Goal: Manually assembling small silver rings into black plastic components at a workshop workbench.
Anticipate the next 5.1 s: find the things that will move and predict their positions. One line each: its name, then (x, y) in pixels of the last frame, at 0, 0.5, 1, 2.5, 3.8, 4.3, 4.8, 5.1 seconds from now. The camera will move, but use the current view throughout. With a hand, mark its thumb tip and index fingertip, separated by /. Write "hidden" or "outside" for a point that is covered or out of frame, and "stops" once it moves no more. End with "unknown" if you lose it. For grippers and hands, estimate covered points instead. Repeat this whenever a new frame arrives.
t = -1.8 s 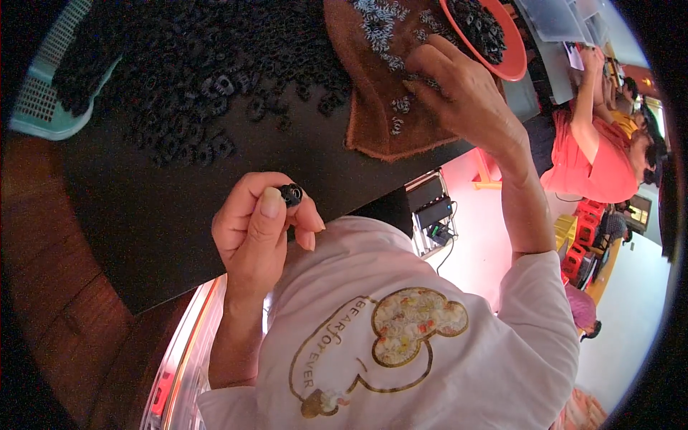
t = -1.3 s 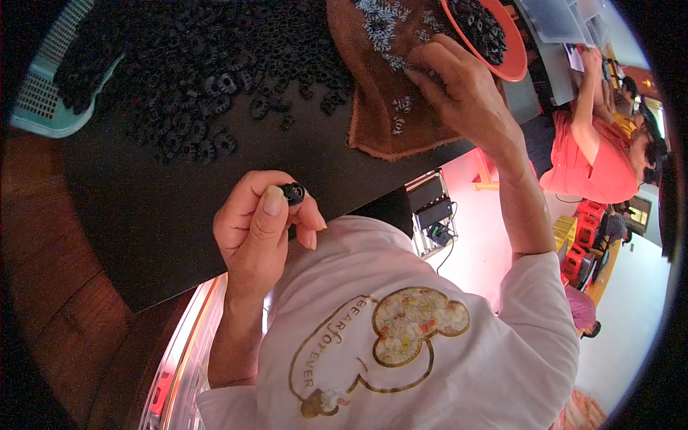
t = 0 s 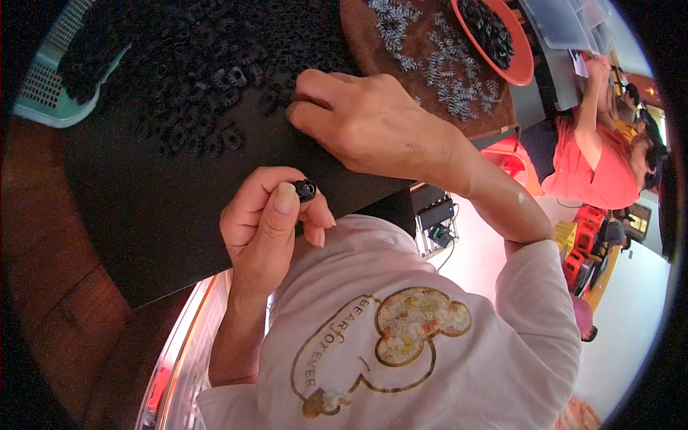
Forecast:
black plastic housing: (306, 191) (308, 191) (310, 191) hidden (324, 188) stops
small black plastic insert: (296, 127) (296, 134) (301, 133) (306, 159) (319, 156) (330, 153) (317, 166) (315, 162)
right hand: (322, 134)/(317, 121) (319, 138)/(323, 126) (322, 141)/(320, 126) (334, 164)/(328, 155) (348, 165)/(344, 157) (366, 164)/(361, 154) (352, 180)/(350, 167) (348, 177)/(347, 167)

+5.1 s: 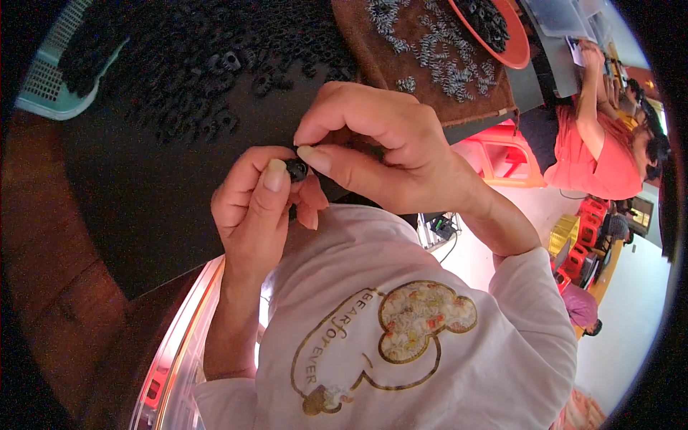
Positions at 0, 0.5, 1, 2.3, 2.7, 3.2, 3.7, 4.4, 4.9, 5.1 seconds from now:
black plastic housing: (297, 170) (287, 166) (277, 163) (283, 169) (285, 165) (294, 161) (300, 166) (310, 173) stops
small black plastic insert: (297, 148) (307, 127) (285, 155) (290, 164) (290, 158) (299, 147) (307, 152) (309, 160) (301, 157) (304, 154)
left hand: (268, 166)/(299, 159) (260, 164)/(287, 153) (251, 161)/(281, 152) (254, 162)/(287, 162) (263, 157)/(291, 158) (272, 156)/(299, 157) (282, 165)/(302, 173) (291, 171)/(314, 176) (293, 179)/(310, 176) (294, 179)/(307, 180)
right hand: (322, 159)/(319, 148) (325, 140)/(317, 130) (306, 157)/(304, 154) (307, 170)/(312, 166) (309, 166)/(306, 153) (318, 155)/(311, 142) (322, 156)/(326, 156) (328, 166)/(320, 163) (318, 166)/(313, 161) (321, 157)/(317, 153)

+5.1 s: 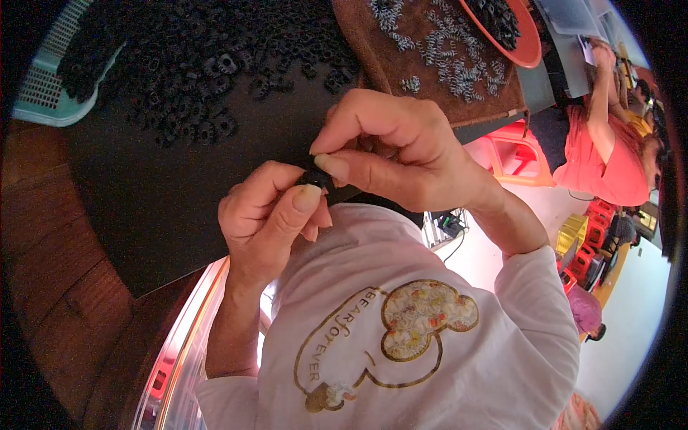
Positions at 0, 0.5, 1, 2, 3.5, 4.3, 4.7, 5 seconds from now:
black plastic housing: (316, 182) (315, 184) (319, 180) (325, 175) (316, 172) (308, 170) (300, 169) (298, 173)
small black plastic insert: (315, 161) (316, 168) (322, 166) (333, 162) (320, 161) (308, 158) (304, 154) (318, 154)
right hand: (332, 165)/(328, 160) (336, 175)/(328, 171) (340, 166)/(333, 163) (350, 164)/(343, 161) (338, 170)/(330, 165) (327, 164)/(325, 163) (323, 156)/(315, 158) (336, 154)/(337, 156)

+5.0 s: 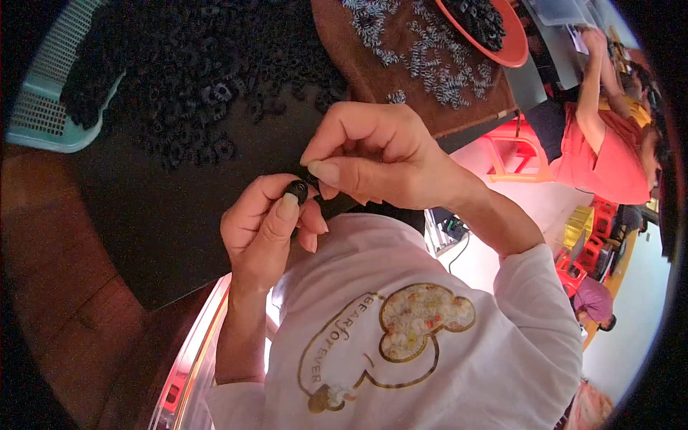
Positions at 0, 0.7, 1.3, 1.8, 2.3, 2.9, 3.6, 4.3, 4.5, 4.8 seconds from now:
black plastic housing: (297, 191) (311, 192) (316, 202) (310, 202) (314, 190) (325, 185) (331, 189) stops
small black plastic insert: (311, 175) (323, 184) (322, 193) (313, 194) (316, 181) (326, 178) (342, 180) (333, 182) stops
left hand: (285, 197)/(306, 187) (300, 197)/(317, 190) (308, 204)/(322, 198) (308, 204)/(322, 198) (312, 191)/(324, 185) (323, 186)/(331, 184) (323, 188)/(336, 186) stops
right hand: (326, 175)/(327, 176) (336, 183)/(336, 187) (333, 197)/(337, 200) (329, 197)/(330, 195) (331, 185)/(331, 185) (338, 177)/(342, 176) (355, 179)/(355, 176) (344, 186)/(347, 189) (344, 179)/(343, 181) (344, 180)/(342, 183)

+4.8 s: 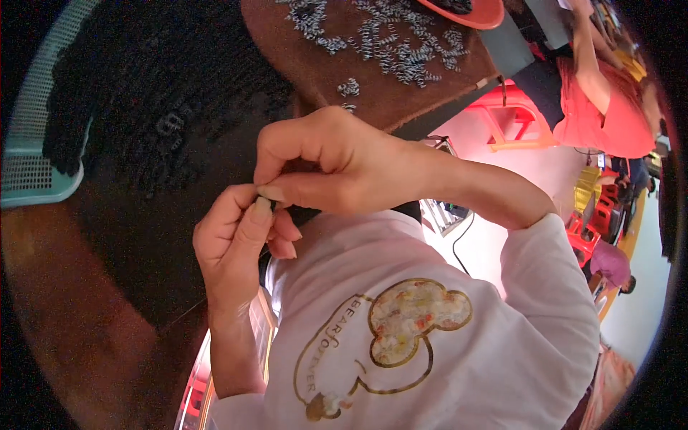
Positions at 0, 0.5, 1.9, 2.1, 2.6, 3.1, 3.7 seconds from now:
black plastic housing: (267, 203) (269, 181) (271, 180) hidden hidden hidden hidden
left hand: (263, 200)/(280, 198) (247, 189)/(262, 169) (265, 190)/(262, 164) (262, 191)/(264, 166) (268, 201)/(275, 179) (277, 194)/(292, 180) (267, 176)/(285, 179)
right hand: (274, 194)/(276, 195) (288, 209)/(286, 166) (295, 188)/(273, 160) (295, 190)/(277, 164) (295, 197)/(289, 180) (303, 196)/(300, 177) outside

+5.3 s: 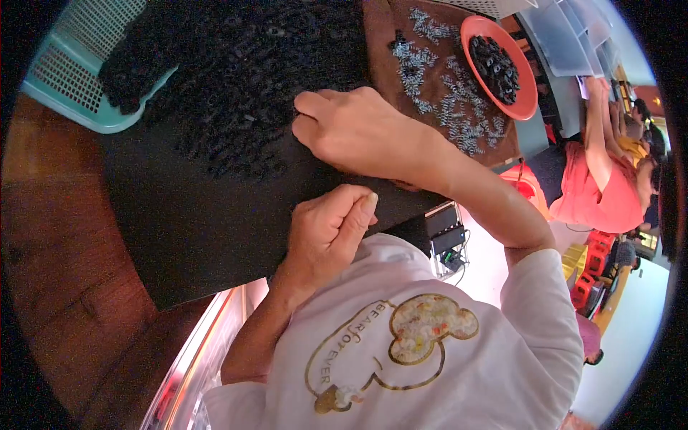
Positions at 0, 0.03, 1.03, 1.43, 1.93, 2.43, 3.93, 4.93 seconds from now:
black plastic housing: hidden hidden (350, 179) (356, 178) (351, 174) (350, 165) (353, 176) (347, 174)
small silver spring: hidden hidden hidden hidden (434, 62) (361, 149) (355, 175) (349, 172)
left hand: (371, 202)/(370, 204) (370, 202)/(370, 204) (335, 175)/(347, 175) (345, 173)/(353, 176) (339, 170)/(349, 171) (331, 160)/(348, 160) (338, 173)/(350, 176) (327, 168)/(344, 166)
right hand: (318, 145)/(318, 133) (320, 143)/(319, 132) (427, 140)/(424, 117) (455, 69)/(446, 58) (446, 72)/(446, 63) (374, 143)/(371, 144) (363, 135)/(368, 128) (390, 158)/(378, 146)

